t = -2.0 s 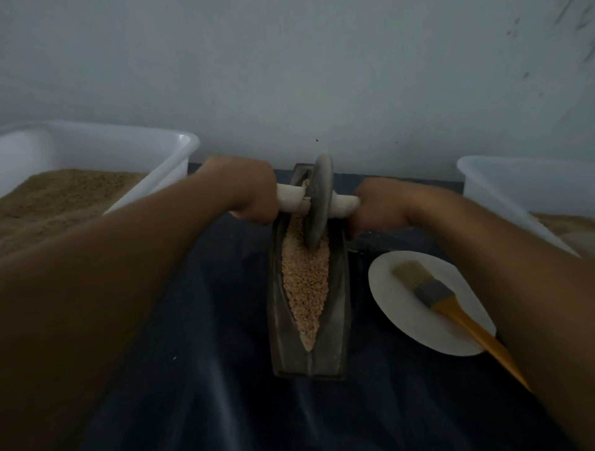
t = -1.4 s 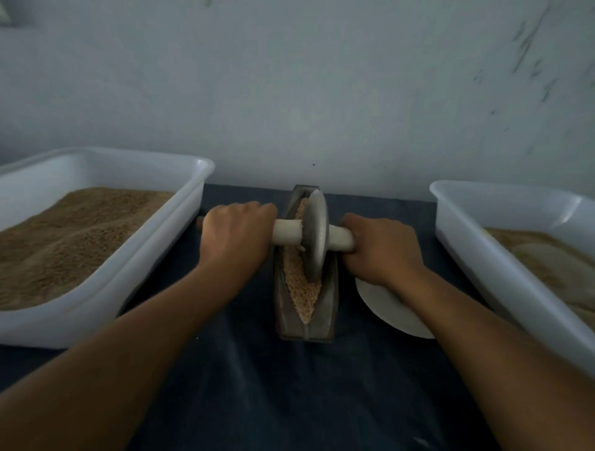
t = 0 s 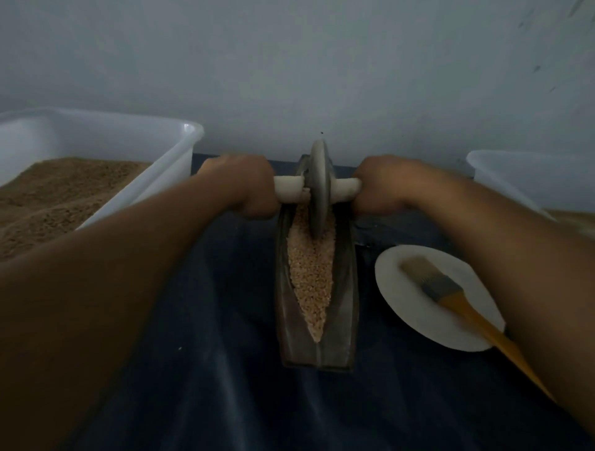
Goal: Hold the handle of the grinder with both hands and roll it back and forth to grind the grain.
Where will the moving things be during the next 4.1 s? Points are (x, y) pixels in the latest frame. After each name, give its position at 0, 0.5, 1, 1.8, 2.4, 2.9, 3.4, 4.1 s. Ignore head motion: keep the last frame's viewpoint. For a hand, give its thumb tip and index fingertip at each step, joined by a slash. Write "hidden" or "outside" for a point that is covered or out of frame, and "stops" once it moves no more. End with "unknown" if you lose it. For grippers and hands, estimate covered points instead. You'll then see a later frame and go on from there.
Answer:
metal grinding wheel with white-wrapped handles: (319, 189) (320, 198) (319, 221) (321, 200) (323, 186) (320, 206) (313, 225) (322, 203)
left hand: (272, 213)/(264, 198) (268, 214)/(262, 195) (261, 229)/(254, 217) (270, 208)/(262, 194) (275, 197)/(265, 183) (264, 212)/(255, 208) (267, 213)/(252, 216) (273, 204)/(263, 199)
right hand: (350, 211)/(361, 198) (349, 208)/(355, 199) (365, 231)/(370, 221) (354, 216)/(364, 210) (352, 214)/(364, 203) (354, 218)/(361, 206) (370, 232)/(374, 221) (353, 220)/(360, 208)

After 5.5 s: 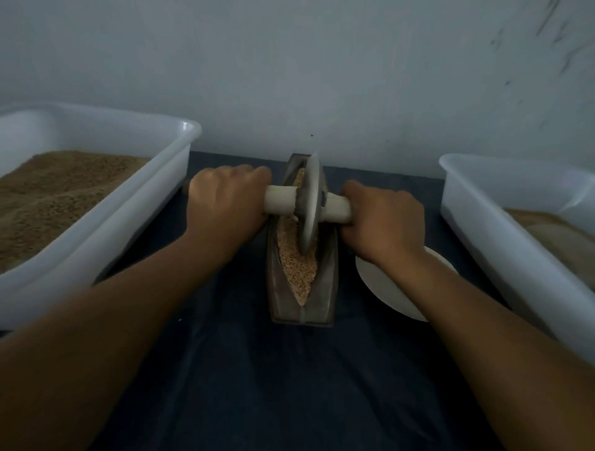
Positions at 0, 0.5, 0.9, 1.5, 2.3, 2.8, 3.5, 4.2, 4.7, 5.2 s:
metal grinding wheel with white-wrapped handles: (311, 204) (300, 222) (310, 222) (312, 228) (306, 220) (318, 215) (307, 224) (309, 202) (311, 188) (304, 189)
left hand: (256, 203)/(251, 201) (250, 207)/(242, 214) (250, 198)/(243, 206) (252, 203)/(242, 211) (256, 206)/(247, 208) (248, 186)/(244, 190) (249, 204)/(245, 207) (263, 204)/(253, 198) (259, 209)/(254, 192) (262, 211)/(253, 198)
right hand: (342, 220)/(349, 208) (350, 227)/(350, 214) (351, 233)/(350, 210) (353, 241)/(353, 218) (347, 231)/(348, 210) (359, 228)/(353, 203) (354, 233)/(346, 209) (340, 213)/(345, 203) (337, 210)/(349, 203) (334, 199)/(344, 194)

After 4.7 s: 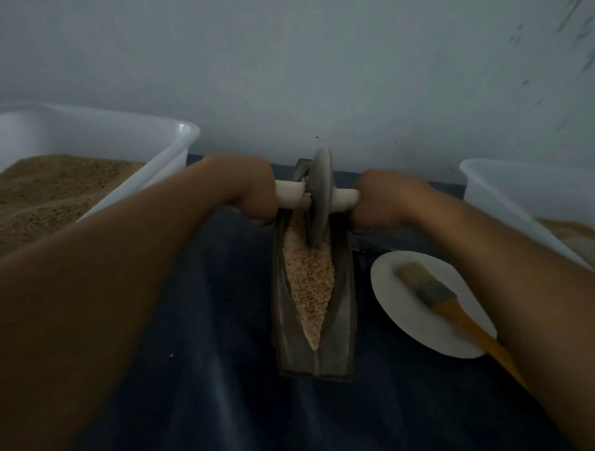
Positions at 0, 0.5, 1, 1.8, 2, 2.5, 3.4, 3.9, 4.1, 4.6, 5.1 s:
metal grinding wheel with white-wrapped handles: (320, 196) (312, 198) (319, 217) (320, 233) (320, 228) (318, 236) (322, 225) (323, 203) (324, 196) (326, 194) (326, 206)
left hand: (262, 220)/(258, 201) (266, 222)/(256, 208) (268, 216)/(261, 211) (255, 220)/(248, 220) (238, 206)/(237, 212) (255, 231)/(251, 228) (263, 223)/(258, 216) (271, 212)/(269, 194) (269, 209)/(264, 191) (264, 210)/(259, 193) (266, 211)/(264, 193)
right hand: (348, 220)/(362, 213) (345, 209)/(356, 203) (356, 237)/(363, 219) (365, 253)/(363, 208) (371, 247)/(365, 206) (380, 260)/(358, 218) (359, 243)/(361, 228) (347, 225)/(364, 223) (344, 228)/(362, 223) (348, 231)/(366, 227) (342, 232)/(345, 224)

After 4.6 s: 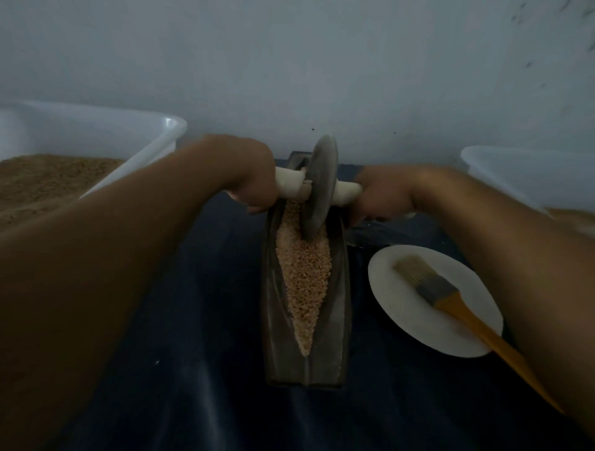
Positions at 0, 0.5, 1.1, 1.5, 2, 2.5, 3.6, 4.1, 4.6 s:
metal grinding wheel with white-wrapped handles: (320, 187) (320, 200) (315, 227) (315, 233) (316, 203) (316, 186) (307, 223) (313, 208) (315, 187)
left hand: (256, 206)/(250, 188) (258, 206)/(255, 188) (245, 224)/(240, 221) (250, 225)/(240, 219) (260, 205)/(256, 190) (255, 203)/(246, 185) (251, 213)/(239, 215) (253, 206)/(245, 200) (258, 202)/(247, 187)
right hand: (344, 225)/(363, 221) (338, 227)/(341, 218) (351, 250)/(352, 229) (354, 257)/(356, 228) (343, 220)/(344, 200) (341, 210)/(357, 199) (356, 235)/(356, 217) (346, 223)/(351, 208) (342, 214)/(356, 205)

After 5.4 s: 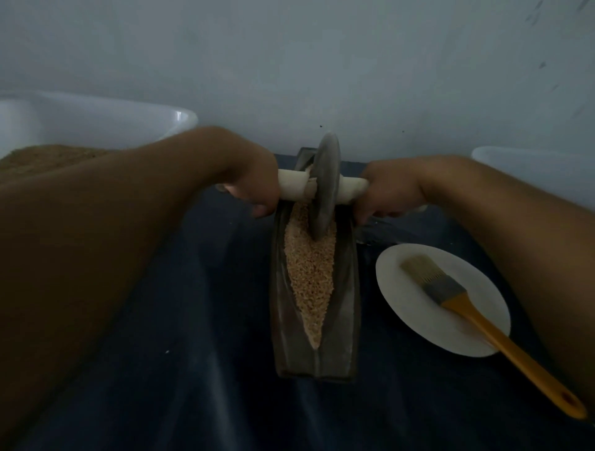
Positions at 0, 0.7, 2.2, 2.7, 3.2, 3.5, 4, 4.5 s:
metal grinding wheel with white-wrapped handles: (325, 187) (327, 204) hidden hidden hidden (324, 216) (321, 223) (325, 196)
right hand: (355, 224)/(372, 216) (353, 235)/(371, 234) unknown

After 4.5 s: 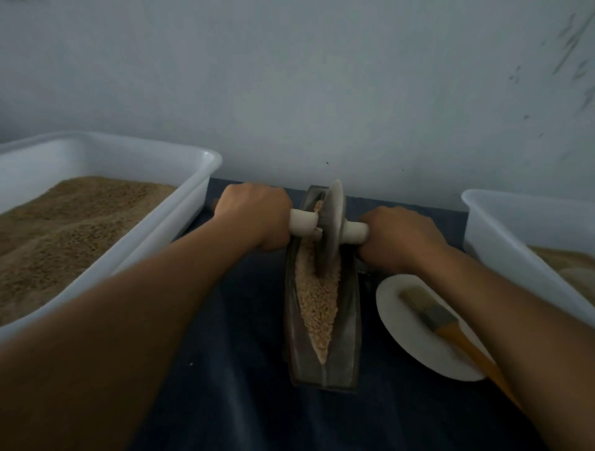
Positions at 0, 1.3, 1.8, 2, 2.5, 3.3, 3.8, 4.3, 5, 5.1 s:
metal grinding wheel with white-wrapped handles: (331, 229) (321, 257) (326, 229) (326, 224) (328, 241) (326, 246) (329, 221) (325, 220) (328, 239) (327, 244)
left hand: (283, 233)/(279, 217) (267, 243)/(260, 247) (287, 232)/(279, 219) (277, 241)/(270, 228) (279, 241)/(271, 236) (274, 244)/(266, 239) (279, 230)/(272, 219) (268, 240)/(264, 230) (279, 249)/(270, 234) (279, 251)/(270, 238)
right hand: (354, 248)/(362, 242) (364, 265)/(366, 249) (355, 250)/(362, 241) (357, 254)/(366, 249) (358, 255)/(364, 244) (362, 257)/(369, 225) (351, 245)/(363, 239) (353, 250)/(370, 244) (356, 274)/(368, 269) (357, 273)/(367, 269)

